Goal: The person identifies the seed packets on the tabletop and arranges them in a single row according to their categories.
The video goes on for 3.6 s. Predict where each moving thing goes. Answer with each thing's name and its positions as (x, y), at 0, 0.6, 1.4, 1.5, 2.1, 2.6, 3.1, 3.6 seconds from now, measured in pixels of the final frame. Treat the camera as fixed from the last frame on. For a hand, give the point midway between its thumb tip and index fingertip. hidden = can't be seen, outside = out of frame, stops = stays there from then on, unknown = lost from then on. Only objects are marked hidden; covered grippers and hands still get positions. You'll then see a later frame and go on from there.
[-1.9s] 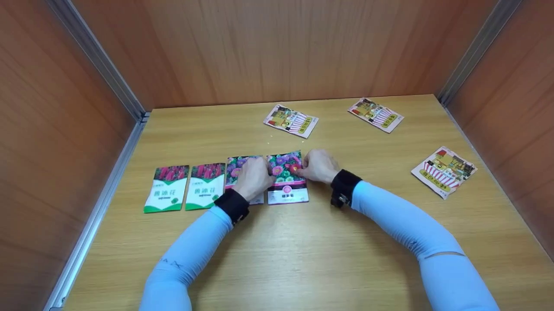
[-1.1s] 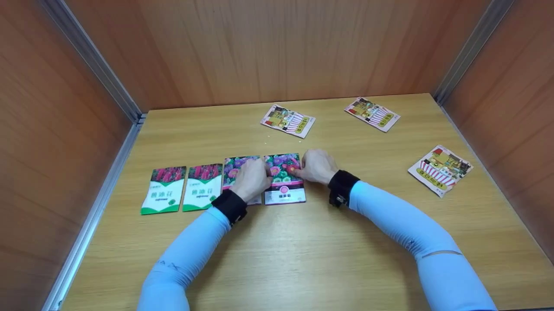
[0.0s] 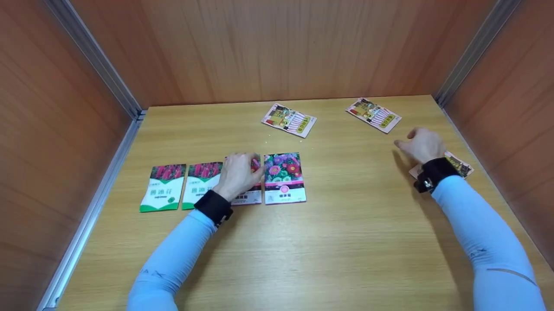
pink striped-awning seed packet: (447, 170) (438, 171) (437, 172) (438, 171) (427, 171) (412, 163) (391, 139) hidden
right hand: (397, 141) (432, 154) (439, 160) (437, 159) (425, 150) (408, 141) (398, 125) unknown

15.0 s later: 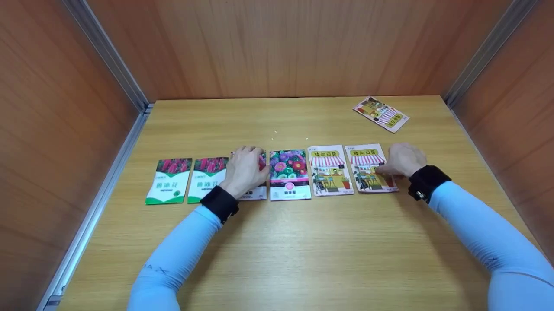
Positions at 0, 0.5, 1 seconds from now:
right hand: (380, 170) (378, 156) unknown

